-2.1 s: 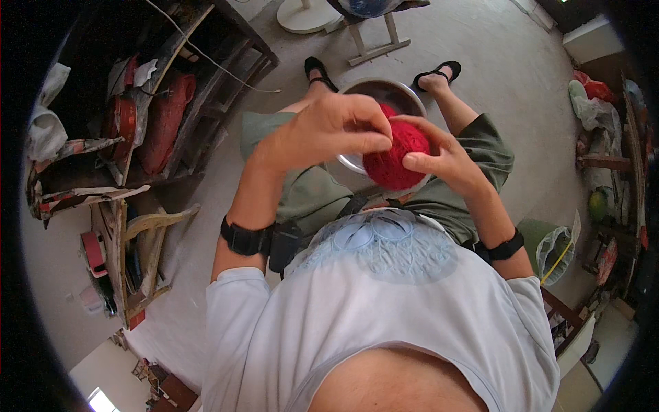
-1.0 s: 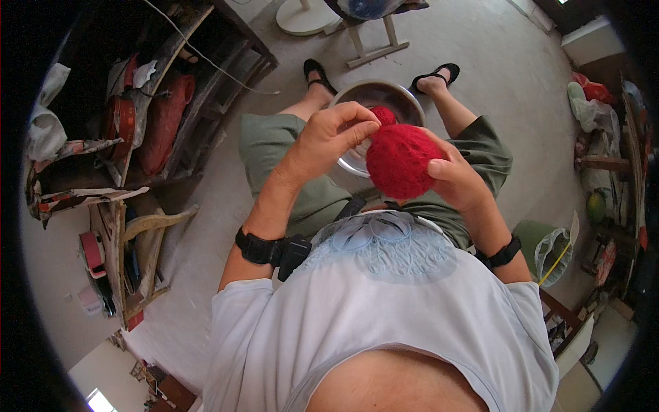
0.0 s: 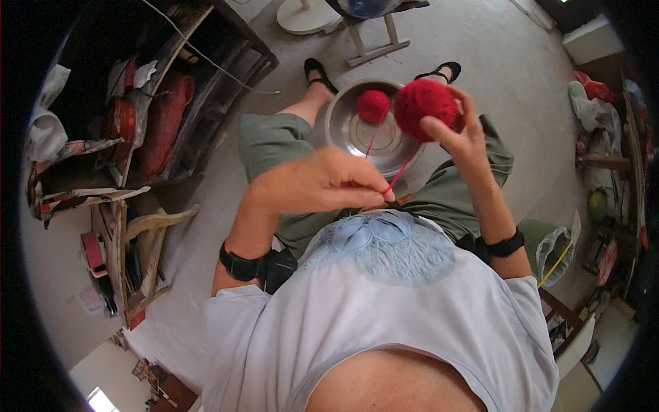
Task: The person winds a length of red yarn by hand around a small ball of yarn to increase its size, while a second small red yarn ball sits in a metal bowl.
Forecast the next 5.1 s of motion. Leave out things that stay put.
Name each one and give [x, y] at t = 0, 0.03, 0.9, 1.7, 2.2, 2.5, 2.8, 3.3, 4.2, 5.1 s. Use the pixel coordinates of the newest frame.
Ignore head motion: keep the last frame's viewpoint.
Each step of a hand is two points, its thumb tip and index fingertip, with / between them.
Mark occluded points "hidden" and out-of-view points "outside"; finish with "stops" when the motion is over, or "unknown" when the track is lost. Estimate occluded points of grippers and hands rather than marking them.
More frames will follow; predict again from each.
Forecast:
large red yarn ball: [426, 110] [422, 118] [408, 123] [425, 103] [400, 173] [443, 94] [402, 137] [428, 109] [425, 111] [423, 103]
left hand: [377, 203]/[385, 195] [377, 195]/[384, 187] [379, 187]/[384, 180] [374, 188]/[379, 186] [372, 137]/[376, 136] [363, 175]/[368, 174] [376, 176]/[382, 170] [365, 156]/[373, 157] [368, 154]/[373, 157] [370, 162]/[374, 165]
right hand: [425, 121]/[440, 90] [419, 130]/[431, 94] [412, 136]/[419, 97] [435, 115]/[438, 82] [426, 178]/[393, 134] [466, 110]/[449, 76] [404, 147]/[408, 107] [461, 124]/[433, 85] [460, 115]/[423, 90] [456, 110]/[422, 85]

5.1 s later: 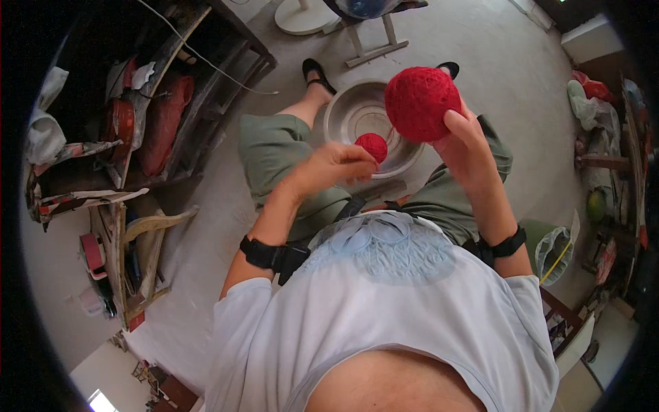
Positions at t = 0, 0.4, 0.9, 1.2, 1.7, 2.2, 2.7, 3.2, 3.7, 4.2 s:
large red yarn ball: [423, 104] [391, 156] [428, 100] [398, 145] [423, 118] [399, 135] [395, 147] [428, 142] [428, 99] [395, 172]
left hand: [370, 164]/[374, 166] [372, 148]/[375, 145] [371, 176]/[374, 178] [376, 165]/[381, 161] [366, 150]/[374, 152] [379, 168]/[383, 164] [368, 124]/[376, 123] [357, 123]/[365, 125] [377, 192]/[384, 187] [375, 129]/[379, 126]
right hand: [456, 112]/[422, 87] [401, 157]/[393, 124] [446, 113]/[435, 85] [401, 154]/[401, 117] [461, 132]/[423, 93] [400, 151]/[407, 109] [419, 159]/[398, 117] [464, 136]/[418, 105] [437, 101]/[440, 82] [418, 177]/[390, 135]

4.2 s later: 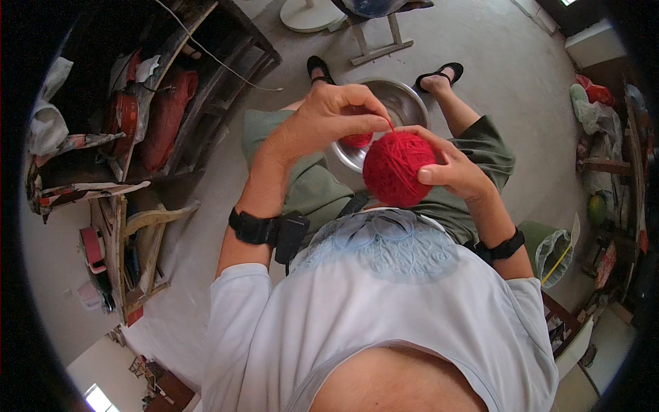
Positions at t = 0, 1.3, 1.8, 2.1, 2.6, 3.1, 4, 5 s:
large red yarn ball: [399, 168] [429, 108] [397, 171] [432, 110] [397, 155] [434, 98] [457, 103] [442, 102]
left hand: [380, 125]/[385, 123] [371, 166]/[375, 169] [383, 137]/[386, 136] [370, 154]/[374, 156] [384, 147]/[385, 143] [375, 176]/[380, 174] [366, 146]/[370, 148] [370, 162]/[376, 162]
right hand: [423, 173]/[395, 132] [452, 112]/[435, 87] [413, 162]/[389, 133] [466, 116]/[428, 91] [402, 152]/[393, 126] [451, 107]/[440, 83] [493, 114]/[457, 82] [473, 116]/[445, 81]

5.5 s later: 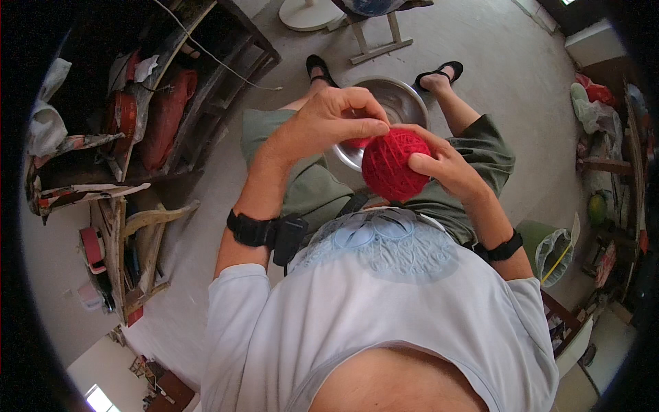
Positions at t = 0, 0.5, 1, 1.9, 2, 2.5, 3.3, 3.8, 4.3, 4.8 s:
large red yarn ball: [396, 165] [421, 106] [402, 167] [398, 157] [405, 154] [408, 126] [429, 150] [412, 132] [430, 120] [400, 154]
left hand: [383, 130]/[384, 131] [381, 180]/[387, 179] [382, 129]/[386, 129] [377, 125]/[381, 125] [372, 129]/[377, 130] [383, 195]/[385, 192] [371, 123]/[374, 123] [379, 189]/[384, 185] [374, 147]/[382, 146] [384, 158]/[389, 155]
right hand: [411, 157]/[391, 129] [432, 114]/[430, 87] [421, 162]/[395, 131] [413, 157]/[393, 126] [431, 148]/[401, 120] [412, 136]/[418, 98] [463, 160]/[421, 109] [409, 144]/[418, 103] [460, 133]/[433, 91] [406, 162]/[402, 121]

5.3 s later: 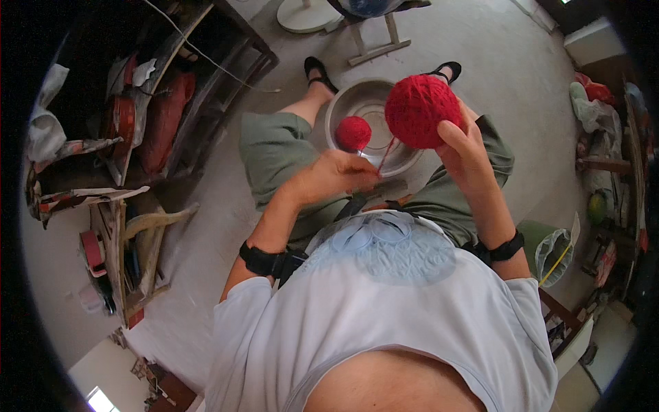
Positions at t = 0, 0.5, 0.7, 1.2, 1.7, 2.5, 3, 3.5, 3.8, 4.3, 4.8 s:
large red yarn ball: [423, 111] [395, 173] [423, 140] [430, 152] [442, 168] [426, 59] [435, 8] [404, 44] [431, 34] [428, 15] [411, 29]
left hand: [372, 179]/[378, 177] [374, 137]/[378, 138] [370, 148]/[377, 150] [394, 230]/[398, 225] [365, 162]/[372, 163] [401, 23]/[402, 29] [412, 43]/[414, 49] [388, 36]/[389, 35] [383, 23]/[388, 27] [402, 67]/[407, 72] [393, 52]/[399, 60]
right hand: [440, 125]/[429, 91] [413, 170]/[389, 137] [464, 147]/[423, 107] [420, 177]/[441, 122] [498, 149]/[430, 129] [446, 34]/[414, 34] [451, 2]/[439, 2] [405, 37]/[399, 33] [463, 19]/[421, 19] [440, 6]/[436, 7] [408, 30]/[418, 15]

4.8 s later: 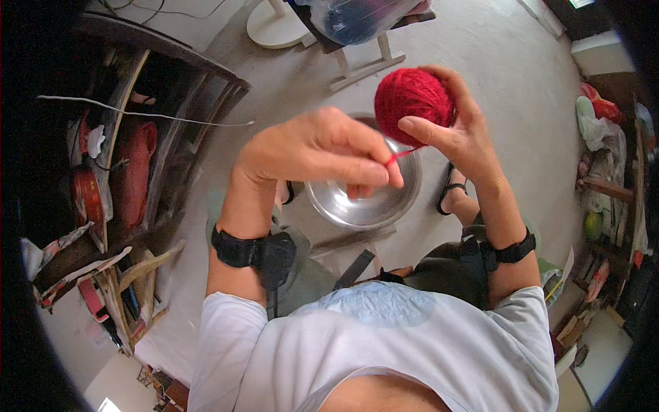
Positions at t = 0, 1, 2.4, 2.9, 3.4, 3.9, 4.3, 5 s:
large red yarn ball: [414, 106] [409, 114] [393, 137] [457, 82] [407, 118] [410, 157] [449, 74] [433, 133]
left hand: [378, 183]/[388, 186] [389, 171]/[394, 168] [370, 110]/[377, 112] [386, 124]/[393, 129] [380, 174]/[386, 174] [376, 117]/[383, 112] [394, 155]/[398, 157] [374, 111]/[379, 110]
right hand: [408, 118]/[426, 72] [406, 116]/[418, 79] [400, 151]/[395, 99] [523, 98]/[471, 56] [404, 127]/[416, 82] [451, 152]/[398, 114] [468, 79]/[459, 54] [481, 136]/[425, 96]

